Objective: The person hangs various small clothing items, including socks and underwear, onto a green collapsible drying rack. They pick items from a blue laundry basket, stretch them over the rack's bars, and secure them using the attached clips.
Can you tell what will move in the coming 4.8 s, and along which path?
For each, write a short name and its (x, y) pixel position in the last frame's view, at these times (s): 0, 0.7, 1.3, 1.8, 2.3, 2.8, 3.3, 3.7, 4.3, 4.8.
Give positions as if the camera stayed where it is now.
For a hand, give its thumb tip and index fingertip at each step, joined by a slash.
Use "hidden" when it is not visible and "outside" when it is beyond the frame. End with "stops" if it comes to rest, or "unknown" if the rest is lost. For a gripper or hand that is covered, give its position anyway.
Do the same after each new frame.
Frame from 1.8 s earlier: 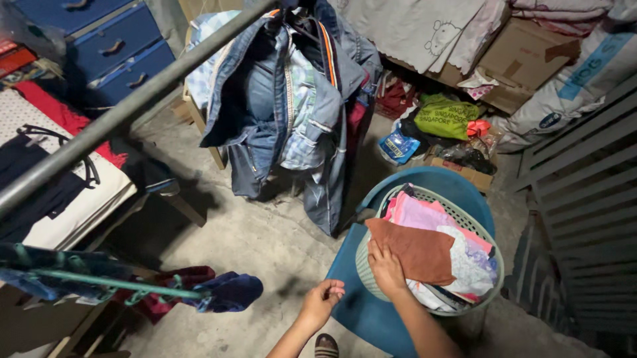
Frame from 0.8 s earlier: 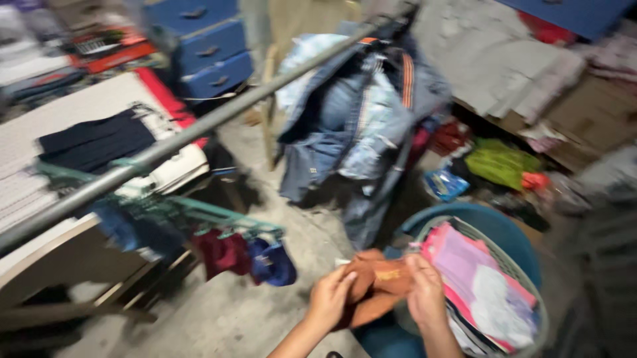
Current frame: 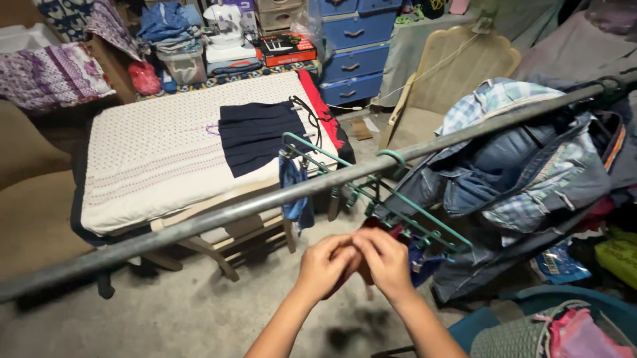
rust-brown underwear: (360, 266) (327, 249) (336, 246) (345, 208) (320, 253) (327, 239) (331, 254) (343, 217) (372, 188) (455, 173)
green clip hanger with blue and maroon garments: (378, 194) (399, 196) (399, 199) (390, 198) (407, 203) (403, 201) (412, 205) (380, 183) (446, 159) (498, 132)
left hand: (353, 251)/(351, 236) (336, 220)/(341, 219) (348, 210)/(350, 209) (343, 234)/(343, 222) (312, 238)/(311, 226) (325, 224)/(330, 222) (337, 210)/(341, 209) (335, 233)/(332, 223) (350, 269)/(346, 255) (388, 270)/(396, 258)
right hand: (359, 241)/(357, 236) (353, 194)/(352, 190) (354, 202)/(356, 198) (322, 218)/(328, 204) (338, 187)/(336, 179) (341, 200)/(337, 205) (346, 205)/(347, 198) (418, 210)/(425, 190) (490, 195)/(485, 171) (517, 181)/(522, 165)

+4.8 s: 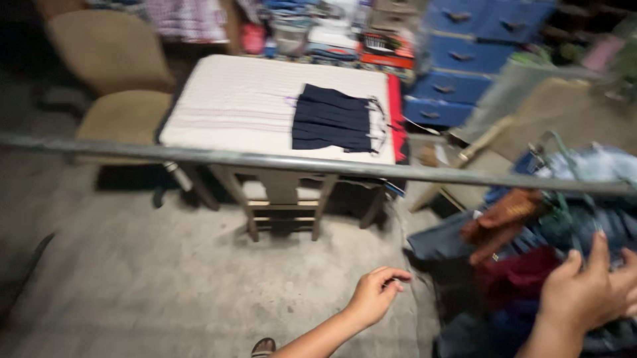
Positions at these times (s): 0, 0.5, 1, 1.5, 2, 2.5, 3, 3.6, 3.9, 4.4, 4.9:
green clip hanger with blue and maroon garments: (572, 199) hidden hidden hidden hidden hidden hidden hidden hidden hidden (582, 211)
green clip hanger: hidden hidden outside outside outside outside outside outside (31, 314) (188, 230) (341, 248)
left hand: (395, 284)/(407, 277) (242, 238)/(247, 222) outside outside outside outside outside outside outside (187, 263)/(196, 248) (363, 305)/(368, 279)
right hand: (571, 256)/(585, 241) (272, 223)/(263, 211) (95, 219)/(80, 206) outside outside outside/(6, 198) (6, 208)/outside outside outside (158, 273)/(158, 253) (376, 317)/(381, 299)

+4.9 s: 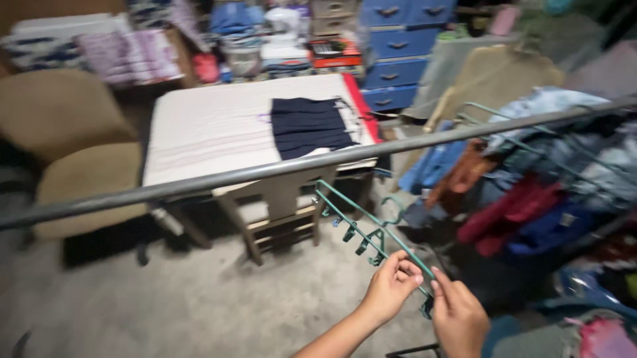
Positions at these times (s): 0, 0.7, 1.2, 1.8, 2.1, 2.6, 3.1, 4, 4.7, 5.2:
green clip hanger: (376, 239) (457, 167) (450, 176) stops
left hand: (419, 279)/(414, 256) (450, 276)/(457, 269) (484, 288)/(487, 286) (549, 357)/(563, 357) outside outside outside/(585, 356) outside (587, 344)/(599, 356) outside
right hand: (436, 285)/(435, 267) (541, 204)/(540, 195) (545, 291)/(556, 280) outside outside outside outside outside outside outside

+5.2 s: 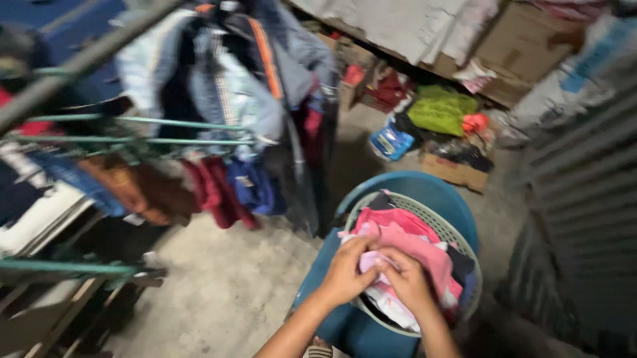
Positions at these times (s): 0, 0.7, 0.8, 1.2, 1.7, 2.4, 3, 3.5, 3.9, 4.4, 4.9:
green clip hanger: (45, 268) outside (4, 270) outside outside (30, 271) (30, 271) (30, 271) (10, 232) (85, 199) (108, 241)
lilac underwear: (374, 263) (208, 306) (193, 308) (184, 305) (191, 297) (191, 280) stops
salmon-pink underwear: (413, 251) (413, 251) (413, 251) (413, 251) (413, 251) (417, 257) (381, 306) (190, 354) outside outside outside
left hand: (376, 266)/(377, 240) (195, 309)/(196, 301) (177, 310)/(181, 302) (172, 299)/(176, 299) (182, 307)/(177, 301) (275, 308)/(263, 288) (379, 298)/(371, 268) outside/(164, 354) outside outside outside
right hand: (379, 263)/(378, 256) (163, 277)/(170, 243) (169, 270)/(168, 250) (175, 285)/(171, 274) (262, 278)/(268, 258) (412, 259)/(416, 252) (383, 280)/(380, 272) (192, 313)/(185, 301) outside outside outside

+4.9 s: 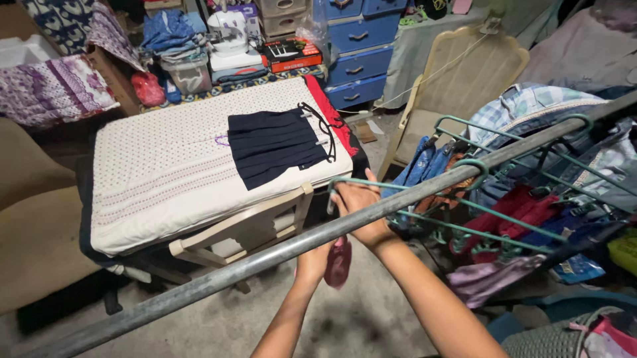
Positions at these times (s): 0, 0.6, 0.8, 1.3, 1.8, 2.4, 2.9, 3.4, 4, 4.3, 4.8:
green clip hanger: (448, 214) (463, 222) (460, 223) (400, 214) (400, 214) (400, 214) (400, 214) (400, 214) (400, 214) (400, 214) (411, 198)
salmon-pink underwear: (337, 261) (342, 258) (341, 261) (325, 232) (327, 211) stops
white underwear: outside outside outside outside outside outside outside (634, 357) stops
lilac boyshort underwear: outside outside outside outside outside outside outside outside outside (533, 348) (416, 298)
left hand: (335, 235)/(334, 234) (333, 223)/(336, 222) (330, 224)/(334, 222) (323, 256)/(315, 249) (455, 334)/(455, 330) outside/(583, 357) outside outside (584, 354)/(569, 335) (499, 326)/(501, 305) (452, 282)/(453, 272)
right hand: (334, 198)/(337, 190) (342, 215)/(344, 205) (340, 224)/(346, 199) (460, 317)/(457, 305) outside outside outside outside outside outside (497, 254)/(491, 235)

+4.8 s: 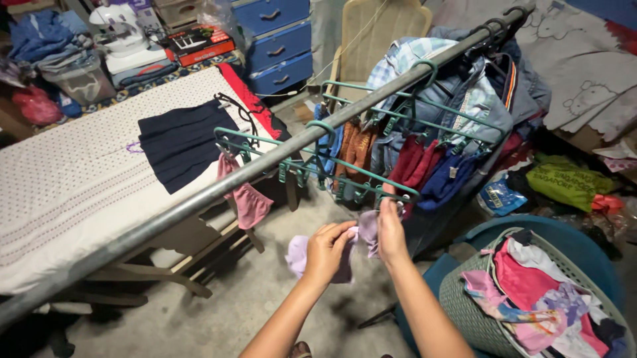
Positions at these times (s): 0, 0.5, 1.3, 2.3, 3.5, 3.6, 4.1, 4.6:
green clip hanger: (314, 167) (313, 176) (299, 184) stops
lilac boyshort underwear: (320, 257) (357, 244) (369, 233) (360, 225) stops
pink printed underwear: (513, 310) (513, 310) (513, 310) (503, 302) (511, 301) (517, 304) (465, 305) (351, 267)
left hand: (351, 234)/(352, 224) (369, 221)/(368, 217) (365, 230)/(358, 207) (498, 305)/(516, 297) (486, 312)/(491, 308) (495, 306)/(498, 299) (478, 281)/(474, 279) (341, 259)/(340, 248)
right hand: (388, 199)/(385, 183) (387, 200)/(387, 187) (371, 244)/(375, 227) (533, 306)/(532, 305) (518, 284)/(525, 273) (512, 283)/(519, 276) (477, 295)/(472, 285) (376, 268)/(370, 259)

